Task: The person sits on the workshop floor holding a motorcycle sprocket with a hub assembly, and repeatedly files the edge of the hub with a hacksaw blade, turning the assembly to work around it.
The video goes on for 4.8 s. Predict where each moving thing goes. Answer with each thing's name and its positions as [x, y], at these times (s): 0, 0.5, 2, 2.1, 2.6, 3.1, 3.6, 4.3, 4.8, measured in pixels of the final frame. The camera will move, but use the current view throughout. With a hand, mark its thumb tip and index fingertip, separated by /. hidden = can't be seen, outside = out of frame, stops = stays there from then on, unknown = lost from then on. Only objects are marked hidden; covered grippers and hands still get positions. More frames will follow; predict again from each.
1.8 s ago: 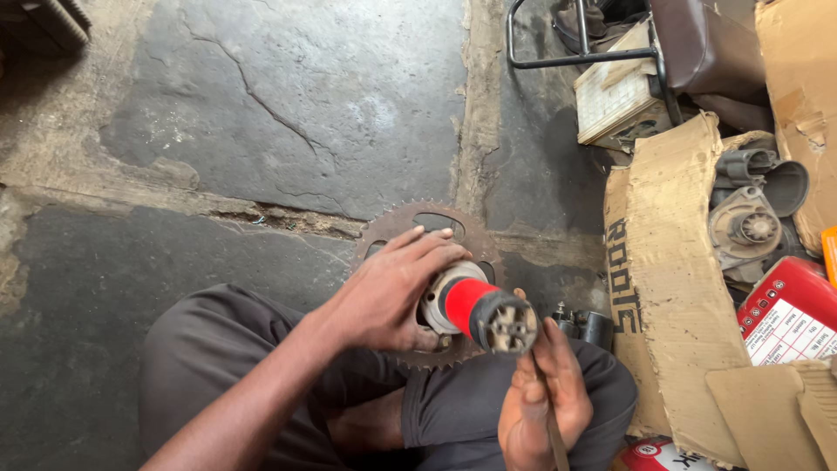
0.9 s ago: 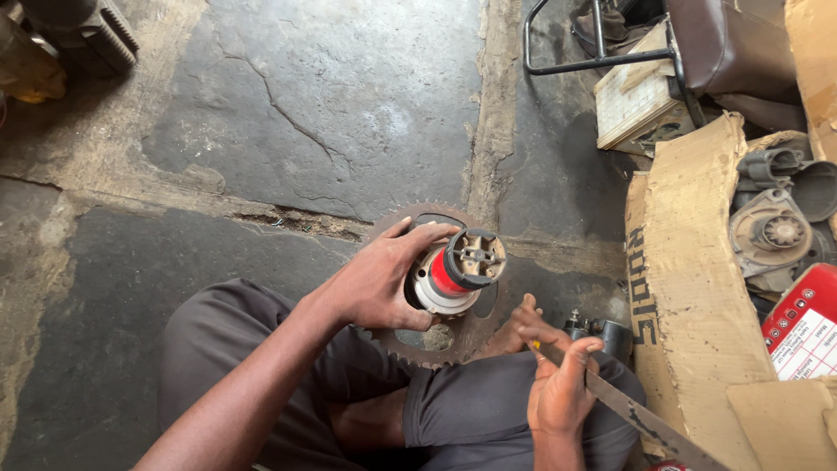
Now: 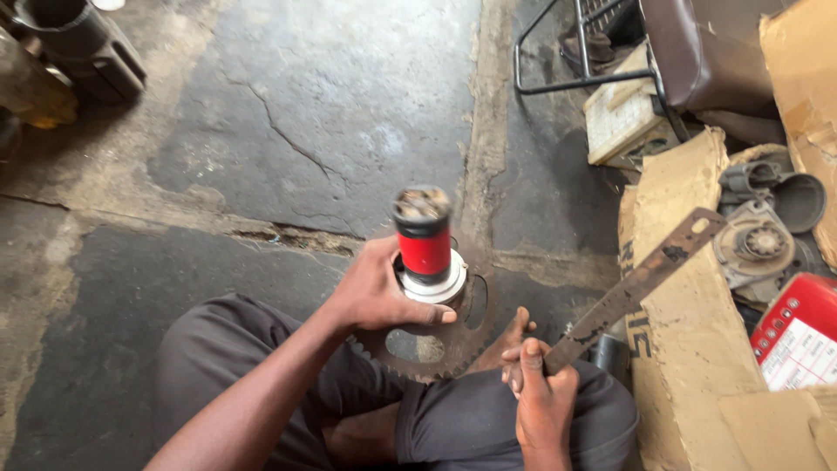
red and black cylindrical motor assembly: [426, 259] [415, 311] [448, 286] [443, 276] [411, 259] [430, 263] [430, 285] [441, 291] [435, 287]
rusty hacksaw blade: [628, 293] [666, 318] [574, 296] [591, 296] [619, 370] [599, 342] [584, 233] [608, 253] [597, 276]
left hand: [447, 321]/[441, 260] [426, 387]/[454, 290] [480, 381]/[425, 284] [471, 360]/[438, 286] [390, 331]/[386, 243] [389, 316]/[412, 251] [388, 326]/[419, 249] [420, 274]/[418, 249] [418, 251]/[424, 244]
right hand: [531, 343]/[507, 360] [540, 356]/[527, 342] [488, 347]/[483, 314] [486, 364]/[487, 311] [566, 363]/[541, 324] [473, 308]/[483, 286] [467, 260]/[463, 257] [467, 268]/[466, 270] [471, 274]/[465, 290]

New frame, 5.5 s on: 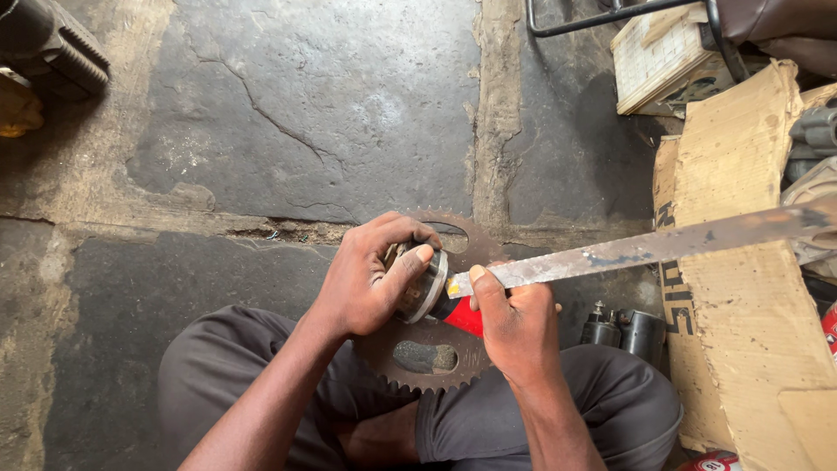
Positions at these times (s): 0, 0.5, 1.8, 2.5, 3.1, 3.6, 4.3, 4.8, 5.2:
red and black cylindrical motor assembly: [439, 298] [442, 300] [442, 303] [449, 299] [461, 305] [471, 344] [469, 349] [437, 342] [412, 355]
rusty hacksaw blade: [647, 247] [649, 249] [654, 301] [651, 308] [663, 332] [785, 407] [794, 282] [757, 248] [731, 245]
left hand: [425, 254]/[430, 243] [424, 253]/[430, 244] [424, 251]/[430, 241] [423, 253]/[428, 245] [427, 259]/[434, 250] [408, 266]/[445, 284] [413, 333]/[438, 305] [483, 392]/[434, 280] [435, 435]/[451, 329]
right hand: [481, 274]/[478, 303] [481, 276]/[484, 308] [477, 288]/[476, 306] [539, 281]/[518, 300] [586, 272]/[556, 296] [703, 333]/[621, 337] [576, 207]/[538, 251] [462, 205]/[441, 247] [567, 247]/[517, 258]

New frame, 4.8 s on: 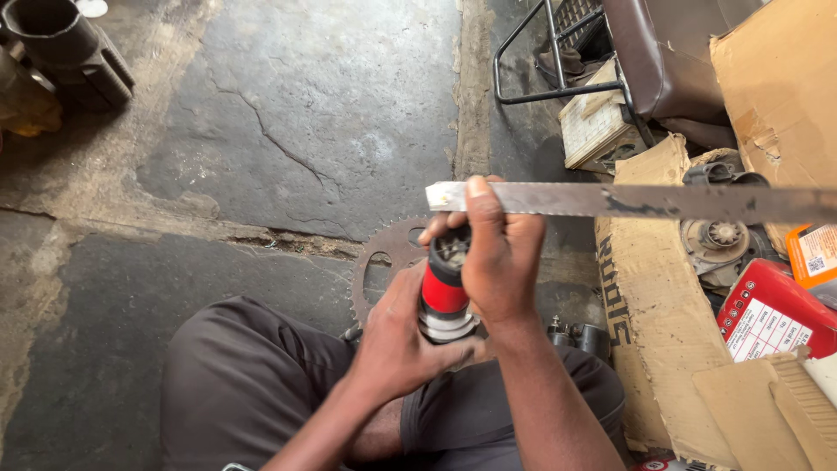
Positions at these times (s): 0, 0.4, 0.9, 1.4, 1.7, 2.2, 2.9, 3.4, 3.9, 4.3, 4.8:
red and black cylindrical motor assembly: [446, 293] [422, 313] [435, 308] [443, 309] [439, 315] [448, 332] [422, 293] [405, 285] [430, 296] [453, 300] [430, 287]
rusty hacksaw blade: [647, 201] [640, 221] [634, 304] [621, 327] [623, 328] [630, 344] [630, 329] [631, 319] [636, 288] [652, 295] [660, 273]
left hand: [476, 344]/[439, 257] [441, 370]/[450, 297] [424, 353]/[457, 286] [435, 359]/[458, 261] [452, 377]/[458, 277] [450, 390]/[463, 271] [443, 333]/[416, 255] [425, 316]/[411, 263] [413, 284]/[438, 276] [401, 264]/[457, 276] [383, 261]/[439, 275]
right hand: [476, 182]/[457, 214] [539, 227]/[503, 239] [519, 288]/[498, 277] [512, 306]/[496, 294] [520, 309]/[502, 292] [525, 327]/[508, 312] [512, 282]/[507, 258] [492, 286]/[485, 262] [521, 297]/[509, 276] [531, 292]/[521, 274] [517, 288]/[505, 271]

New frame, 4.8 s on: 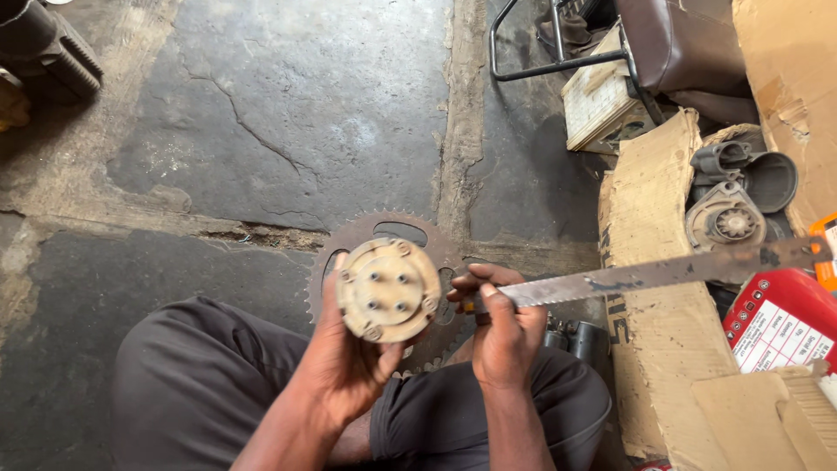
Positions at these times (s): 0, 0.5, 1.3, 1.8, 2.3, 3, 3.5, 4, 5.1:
red and black cylindrical motor assembly: [387, 290] [404, 276] [414, 263] [413, 260] [420, 283] [408, 270] [416, 272] [414, 256] [409, 262]
rusty hacksaw blade: [647, 275] [638, 216] [631, 155] [625, 178] [627, 274] [617, 194] [628, 234] [616, 202] [685, 182]
left hand: [332, 263]/[399, 276] [342, 257]/[410, 270] [356, 231]/[369, 266] [358, 229]/[367, 262] [365, 249]/[376, 271] [350, 257]/[368, 249] [398, 344]/[392, 220] [408, 312]/[408, 207] [382, 313]/[433, 218]
right hand: [488, 289]/[475, 270] [448, 265]/[432, 238] [459, 260]/[442, 234] [458, 254]/[439, 235] [460, 280]/[447, 255] [450, 257]/[437, 246] [460, 271]/[446, 258] [454, 254]/[439, 240] [481, 262]/[462, 248]

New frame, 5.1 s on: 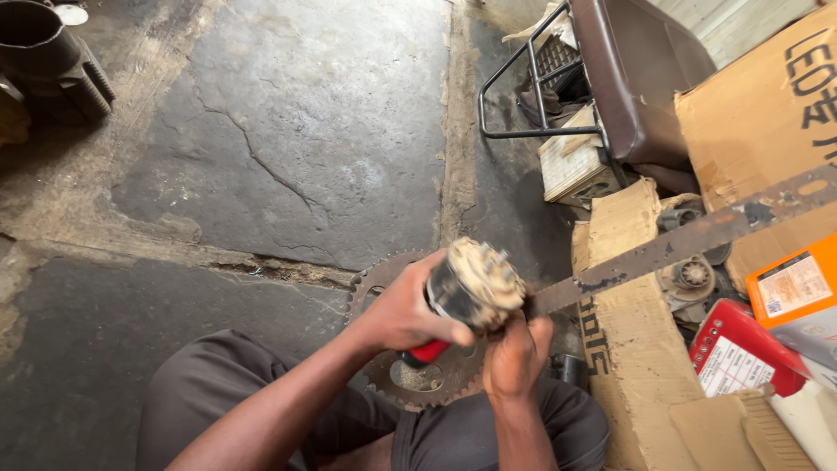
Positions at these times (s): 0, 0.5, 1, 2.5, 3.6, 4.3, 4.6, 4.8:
red and black cylindrical motor assembly: [458, 301] [416, 322] [406, 322] [406, 336] [439, 314] [451, 308] [452, 314] [433, 303]
rusty hacksaw blade: [680, 245] [582, 264] [588, 320] [573, 336] [622, 391] [606, 377] stops
left hand: [468, 346]/[485, 263] [384, 264]/[450, 307] [428, 349]/[419, 277] [451, 390]/[446, 298] [468, 380]/[455, 270] [475, 365]/[458, 260] [471, 369]/[458, 267] [465, 354]/[421, 254]
right hand: [511, 301]/[493, 289] [502, 335]/[483, 316] [537, 345]/[520, 328] [491, 350]/[484, 349] [528, 359]/[519, 347] [518, 354]/[508, 343] [513, 355]/[506, 344] [505, 352]/[496, 343]

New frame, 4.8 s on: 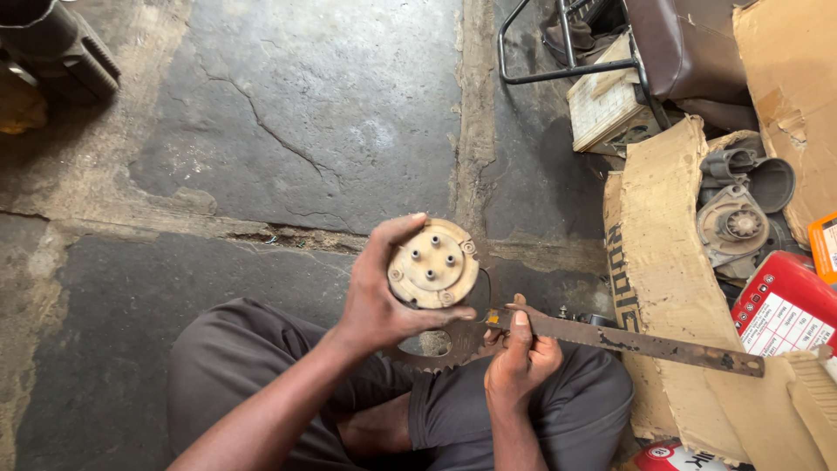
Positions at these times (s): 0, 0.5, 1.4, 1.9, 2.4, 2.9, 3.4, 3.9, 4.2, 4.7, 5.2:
red and black cylindrical motor assembly: [432, 267] [463, 260] [440, 287] stops
rusty hacksaw blade: [625, 341] [662, 355] [625, 353] [620, 319] [617, 323] [618, 323] [621, 326] [630, 341] [632, 331] [633, 347] [632, 351]
left hand: [468, 319]/[417, 216] [492, 311]/[451, 210] [444, 335]/[452, 244] [443, 331]/[452, 239] [443, 335]/[451, 240] [445, 327]/[452, 241] [436, 333]/[451, 242] [444, 332]/[452, 242] [446, 327]/[450, 242] [444, 331]/[451, 241] [436, 335]/[450, 242]
right hand: [520, 315]/[511, 305] [503, 329]/[500, 309] [505, 324]/[500, 313] [507, 301]/[495, 309] [508, 307]/[495, 317] [505, 313]/[499, 318] [498, 311]/[491, 321] [507, 311]/[496, 322] [512, 311]/[502, 321] [505, 311]/[498, 328] [505, 314]/[503, 314]

